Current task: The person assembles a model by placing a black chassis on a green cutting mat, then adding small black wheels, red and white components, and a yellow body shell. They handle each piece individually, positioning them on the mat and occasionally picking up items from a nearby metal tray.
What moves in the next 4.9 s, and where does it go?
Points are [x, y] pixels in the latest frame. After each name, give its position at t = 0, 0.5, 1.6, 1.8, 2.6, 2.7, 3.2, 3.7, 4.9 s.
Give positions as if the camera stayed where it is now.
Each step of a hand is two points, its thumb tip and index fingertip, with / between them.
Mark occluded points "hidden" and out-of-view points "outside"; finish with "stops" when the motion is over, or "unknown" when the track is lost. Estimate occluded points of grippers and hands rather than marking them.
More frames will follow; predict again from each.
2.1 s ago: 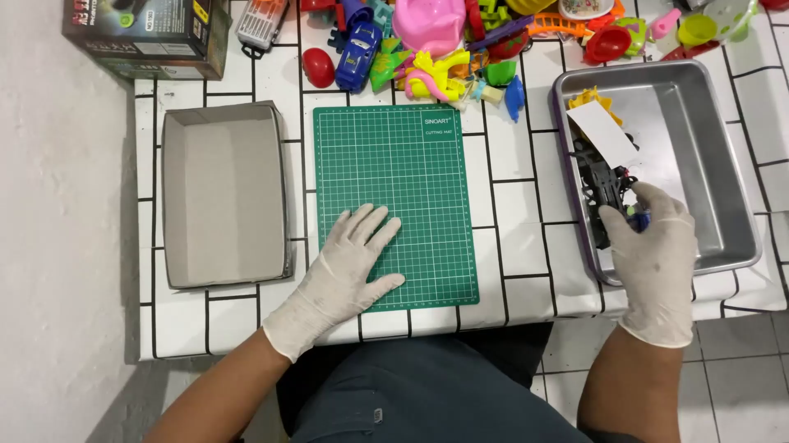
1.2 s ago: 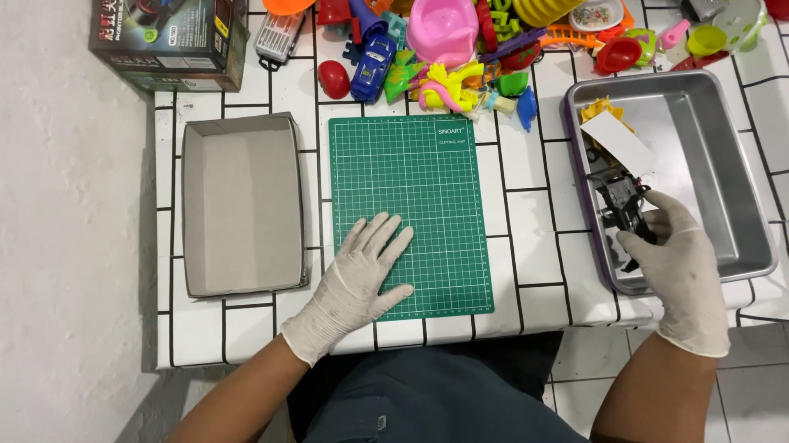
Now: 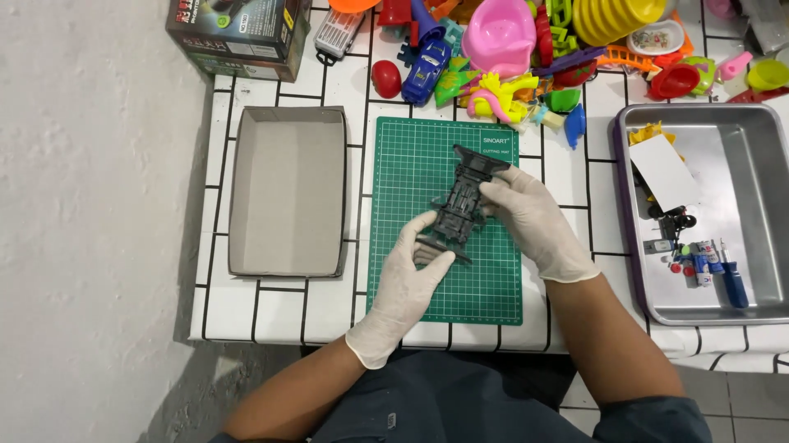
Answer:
black model car chassis: [462, 204] [444, 213] stops
left hand: [452, 257]/[432, 213] [443, 269]/[431, 187] [445, 258]/[441, 188] [445, 259]/[442, 188] [446, 261]/[443, 197] stops
right hand: [479, 185]/[474, 166] [449, 196]/[468, 163] [468, 229]/[470, 215] stops

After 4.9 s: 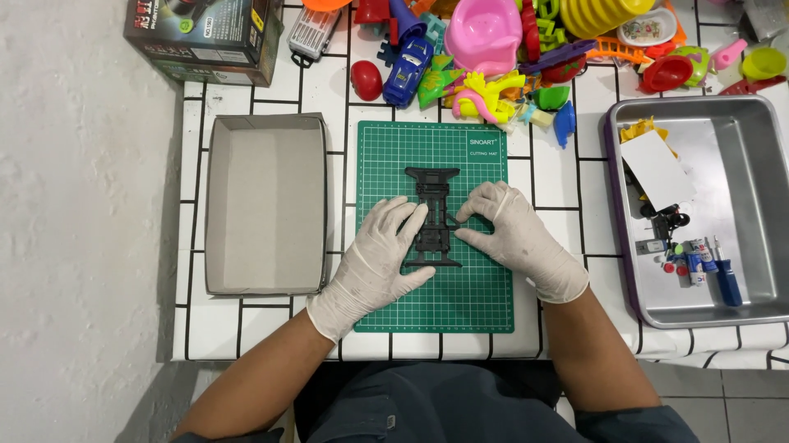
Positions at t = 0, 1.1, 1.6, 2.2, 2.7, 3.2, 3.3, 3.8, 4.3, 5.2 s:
left hand: [436, 270]/[428, 205] [436, 271]/[428, 205] [437, 271]/[429, 205] [437, 271]/[429, 205] [435, 270]/[428, 205] [434, 270]/[428, 206] [434, 270]/[427, 204] [432, 265]/[423, 207] [410, 236]/[419, 219] [405, 229]/[416, 219]
right hand: [458, 234]/[461, 224] [457, 234]/[461, 225] [458, 232]/[461, 225] [460, 233]/[462, 226] [460, 233]/[463, 226] [460, 234]/[464, 226] [460, 236]/[464, 225] [495, 218]/[492, 215] [699, 256]/[688, 248] [692, 240]/[686, 222]

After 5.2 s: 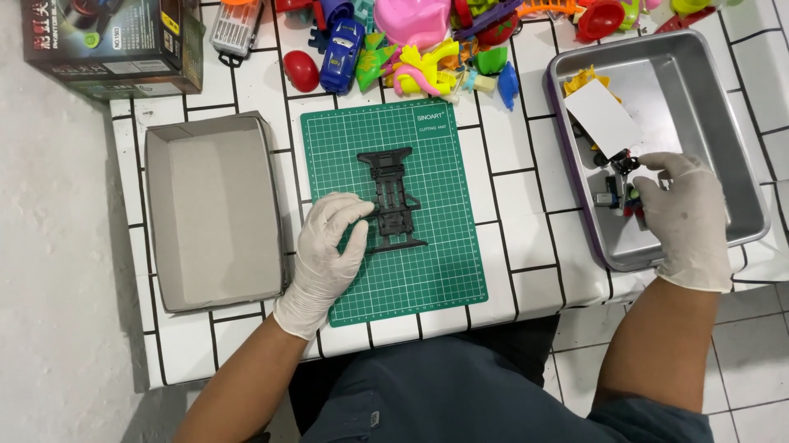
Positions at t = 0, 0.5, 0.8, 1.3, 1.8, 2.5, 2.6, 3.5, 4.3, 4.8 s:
sticker sheet with white back: [602, 118] [602, 118] [602, 118] [602, 118] [591, 118] [635, 105] [652, 113] stops
small black wheel: [627, 164] [632, 163] [635, 161] [639, 130] [615, 125] [632, 133] [622, 139] [631, 149] [491, 174] [477, 193]
left hand: [361, 218]/[369, 206] [362, 220]/[370, 210] [378, 226]/[384, 213] [470, 230]/[478, 213] [489, 230]/[494, 219] [575, 164]/[572, 150] [592, 146]/[580, 135] [606, 125]/[608, 112] [478, 186]/[479, 158] [478, 211]/[476, 174]
right hand: [645, 183]/[638, 166] [629, 176]/[630, 166] [628, 170]/[628, 155] [630, 139]/[634, 133] [604, 140]/[602, 128] [629, 142]/[630, 130] [621, 147]/[621, 135] [631, 161]/[648, 131] [488, 191]/[508, 169] [478, 212]/[504, 165]

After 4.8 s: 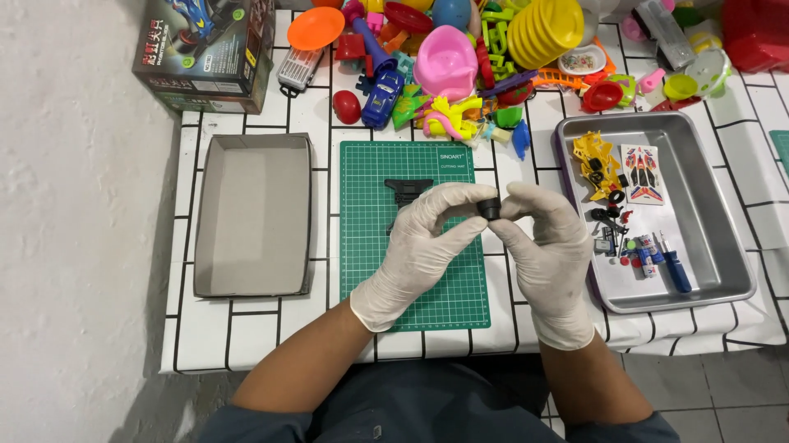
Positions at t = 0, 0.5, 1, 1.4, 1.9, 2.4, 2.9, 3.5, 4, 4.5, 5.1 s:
small black wheel: [489, 209] [488, 225] [465, 198] [459, 158] [443, 153] stops
small black wheel: [616, 197] [616, 197] [616, 197] [616, 197] [616, 197] [616, 197] [616, 197] [619, 199] [617, 197] [522, 217] [507, 219]
left hand: [490, 220]/[490, 188] [485, 232]/[491, 207] [462, 205]/[456, 172] [408, 169]/[405, 151] [401, 171]/[400, 159] [495, 184]/[496, 171] [582, 171]/[590, 174] [602, 183]/[595, 175] [577, 200]/[588, 176] [518, 228]/[519, 199] [519, 238]/[510, 197]
right hand: [489, 223]/[514, 187] [483, 237]/[498, 211] [470, 222]/[493, 181] [459, 165]/[461, 150] [446, 160]/[443, 153] [507, 162]/[506, 153] [622, 199]/[626, 184] [609, 203]/[614, 192] [603, 205]/[612, 181] [516, 232]/[531, 204] [498, 234]/[520, 210]

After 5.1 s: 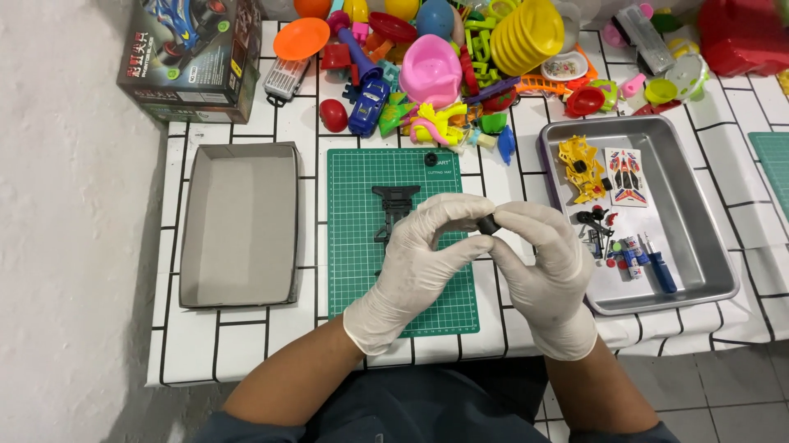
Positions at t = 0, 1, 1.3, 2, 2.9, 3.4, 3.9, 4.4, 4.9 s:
small black wheel: [487, 224] [472, 233] [460, 231] [440, 177] [431, 174] stops
small black wheel: [607, 183] [607, 183] [607, 183] [607, 183] [607, 183] [613, 181] [618, 179] [570, 242] [471, 254]
left hand: [497, 242]/[489, 203] [466, 237]/[470, 215] [459, 228]/[463, 207] [401, 200]/[399, 182] [578, 182]/[581, 162] [596, 192]/[601, 182] [582, 206]/[583, 207] [542, 236]/[556, 211] [462, 255]/[462, 228]
right hand: [478, 239]/[499, 215] [471, 240]/[474, 230] [469, 230]/[462, 220] [436, 178]/[436, 169] [641, 177]/[634, 160] [611, 181]/[612, 169] [612, 184]/[619, 170] [559, 253]/[576, 227] [462, 267]/[475, 243]

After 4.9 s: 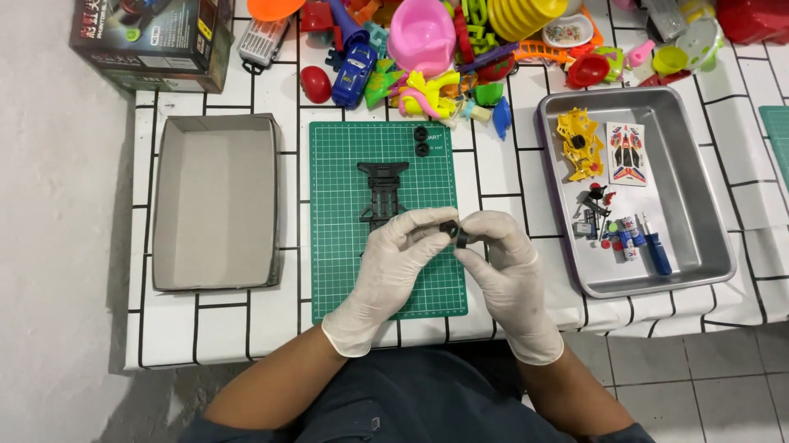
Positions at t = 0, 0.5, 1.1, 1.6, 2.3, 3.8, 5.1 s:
small black wheel: [461, 237] [450, 234] [443, 231] [443, 232] [435, 223] [435, 149] [435, 149]
small black wheel: [595, 188] [595, 188] [595, 188] [595, 188] [595, 188] [595, 188] [618, 181]
left hand: [451, 239]/[452, 210] [447, 242]/[442, 215] [443, 243]/[436, 211] [437, 239]/[433, 211] [428, 223]/[429, 202] [429, 188]/[428, 164] [582, 158]/[593, 139]
right hand: [452, 251]/[465, 226] [443, 248]/[456, 223] [443, 247]/[459, 208] [444, 242]/[446, 221] [450, 224]/[439, 215] [460, 160]/[461, 143] [616, 185]/[620, 170]

